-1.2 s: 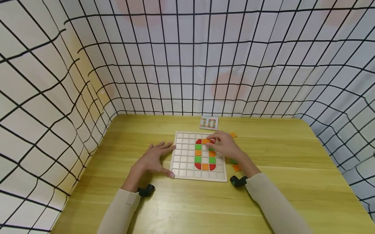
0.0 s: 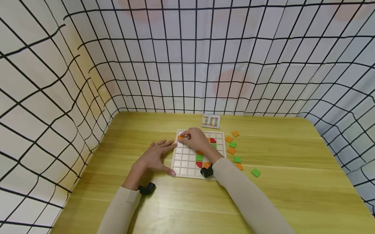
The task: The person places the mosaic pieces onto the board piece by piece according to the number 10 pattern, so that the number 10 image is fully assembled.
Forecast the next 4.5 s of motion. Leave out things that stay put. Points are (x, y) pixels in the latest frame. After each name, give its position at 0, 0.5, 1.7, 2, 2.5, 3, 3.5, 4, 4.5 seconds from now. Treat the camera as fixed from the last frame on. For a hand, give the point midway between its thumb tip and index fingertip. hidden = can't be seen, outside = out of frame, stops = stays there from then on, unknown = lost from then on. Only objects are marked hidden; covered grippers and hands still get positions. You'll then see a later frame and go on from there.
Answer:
green square tile: (256, 173) (256, 173) (256, 173) (256, 172) (257, 171) (256, 170) (250, 158) (233, 145) (210, 139)
right hand: (182, 138) (189, 138) (248, 161) (254, 167) (258, 171) (258, 171) (251, 159) (234, 147) (212, 140)

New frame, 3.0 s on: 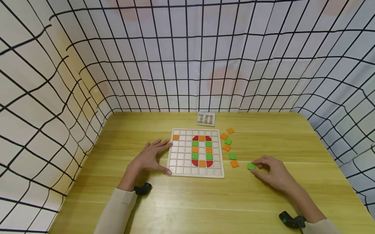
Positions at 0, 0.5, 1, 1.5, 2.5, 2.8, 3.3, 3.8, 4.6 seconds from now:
green square tile: (251, 166) (245, 154) (227, 142) (205, 137) (183, 137) stops
right hand: (253, 167) (246, 155) (228, 144) (207, 138) (185, 137) (184, 137) (185, 137) (196, 134) (230, 129)

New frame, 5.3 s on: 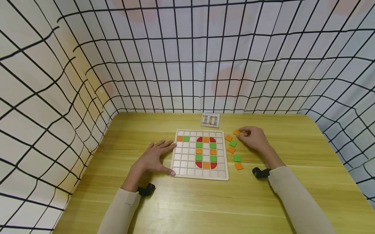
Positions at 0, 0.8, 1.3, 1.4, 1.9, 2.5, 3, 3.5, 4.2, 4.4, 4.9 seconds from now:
orange square tile: (237, 133) (237, 133) (231, 131) (227, 132) (206, 135) (188, 142) (186, 143) stops
right hand: (240, 133) (240, 133) (233, 132) (230, 133) (208, 136) (191, 142) (189, 144) (189, 144) (195, 142) (204, 141) (227, 140)

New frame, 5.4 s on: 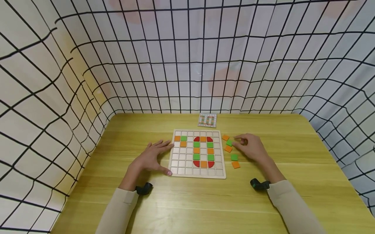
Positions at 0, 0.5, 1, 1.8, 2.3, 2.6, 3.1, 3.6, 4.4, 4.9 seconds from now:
green square tile: (230, 143) (230, 142) (235, 143) (229, 142) (207, 143) (193, 146) (186, 149) (183, 150) stops
right hand: (235, 141) (236, 141) (238, 144) (232, 143) (209, 145) (196, 147) (188, 150) (186, 150) (202, 144) (223, 138)

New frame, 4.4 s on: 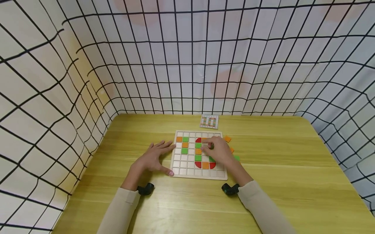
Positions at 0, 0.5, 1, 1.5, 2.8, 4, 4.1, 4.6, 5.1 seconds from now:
orange square tile: (228, 139) (228, 139) (228, 139) (229, 139) (215, 145) (185, 156) stops
right hand: (204, 145) (225, 139) (232, 140) (233, 140) (218, 146) (189, 157) stops

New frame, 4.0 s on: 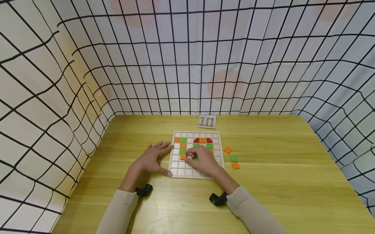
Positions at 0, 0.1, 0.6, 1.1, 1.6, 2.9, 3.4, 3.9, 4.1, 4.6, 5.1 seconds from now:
green square tile: (234, 159) (234, 159) (234, 159) (234, 159) (234, 159) (236, 158) (237, 157) (237, 157) (236, 156) (231, 152) (213, 153)
right hand: (187, 157) (187, 157) (186, 157) (187, 157) (198, 154) (239, 152) (240, 154) (240, 157) (240, 156) (233, 154) (216, 154)

